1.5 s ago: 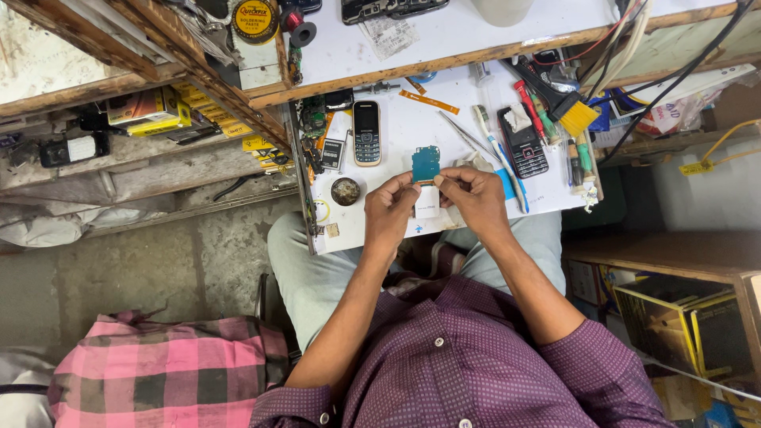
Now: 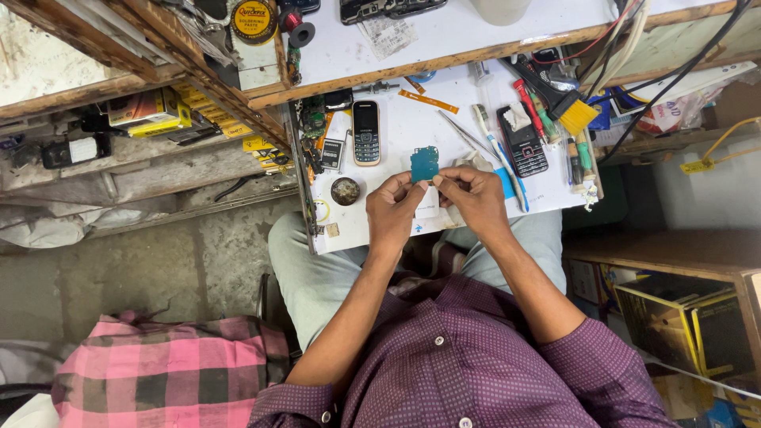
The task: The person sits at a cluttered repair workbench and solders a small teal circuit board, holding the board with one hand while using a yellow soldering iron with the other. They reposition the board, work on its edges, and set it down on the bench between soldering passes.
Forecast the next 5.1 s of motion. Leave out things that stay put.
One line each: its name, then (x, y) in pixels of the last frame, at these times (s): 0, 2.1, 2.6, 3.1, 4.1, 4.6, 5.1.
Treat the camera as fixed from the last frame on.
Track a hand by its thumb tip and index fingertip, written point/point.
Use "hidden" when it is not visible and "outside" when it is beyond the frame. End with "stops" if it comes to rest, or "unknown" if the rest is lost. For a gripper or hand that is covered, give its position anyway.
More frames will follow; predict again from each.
small teal circuit board: (424, 164) (395, 174) (387, 179) (409, 172) (407, 169) stops
yellow soldering iron: hidden hidden hidden hidden (624, 198) (586, 189) (584, 188)
left hand: (425, 180)/(424, 169) (396, 187)/(396, 179) (390, 193)/(390, 183) (413, 186)/(410, 177) (410, 184)/(410, 174) (408, 185)/(409, 178) (404, 189)/(405, 182)

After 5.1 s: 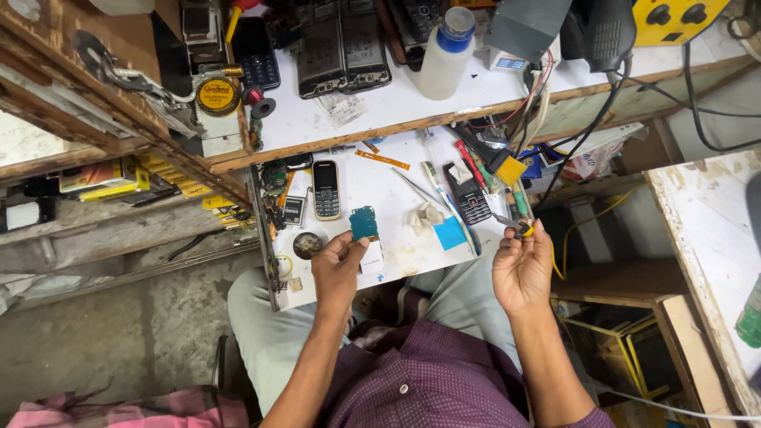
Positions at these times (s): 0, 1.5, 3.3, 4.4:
yellow soldering iron: (526, 231) (459, 292) stops
right hand: (544, 211)/(528, 211) (422, 280)/(432, 269) stops

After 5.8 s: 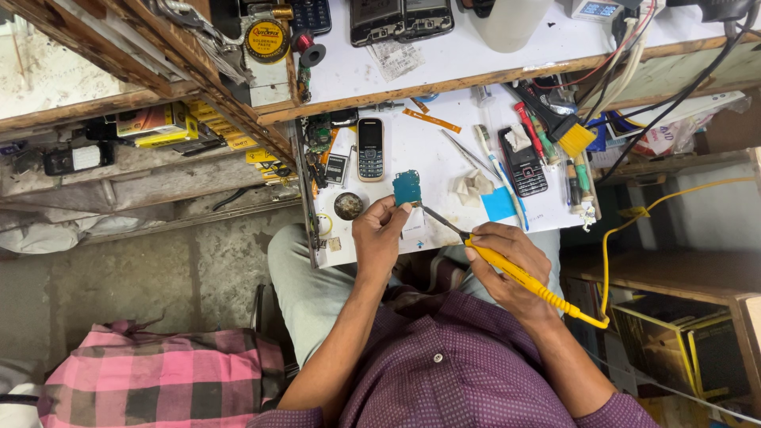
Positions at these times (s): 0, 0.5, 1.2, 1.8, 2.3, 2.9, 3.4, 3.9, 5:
yellow soldering iron: (502, 263) (501, 263) (502, 263) (515, 252) (533, 250) (532, 252) (531, 255) (514, 264) (499, 266)
right hand: (467, 249)/(477, 239) (467, 248)/(476, 238) (466, 248)/(476, 238) (485, 238)/(500, 231) (504, 238)/(520, 230) (503, 242)/(519, 233) (504, 246)/(519, 238) (486, 253)/(498, 244) (471, 253)/(479, 244)

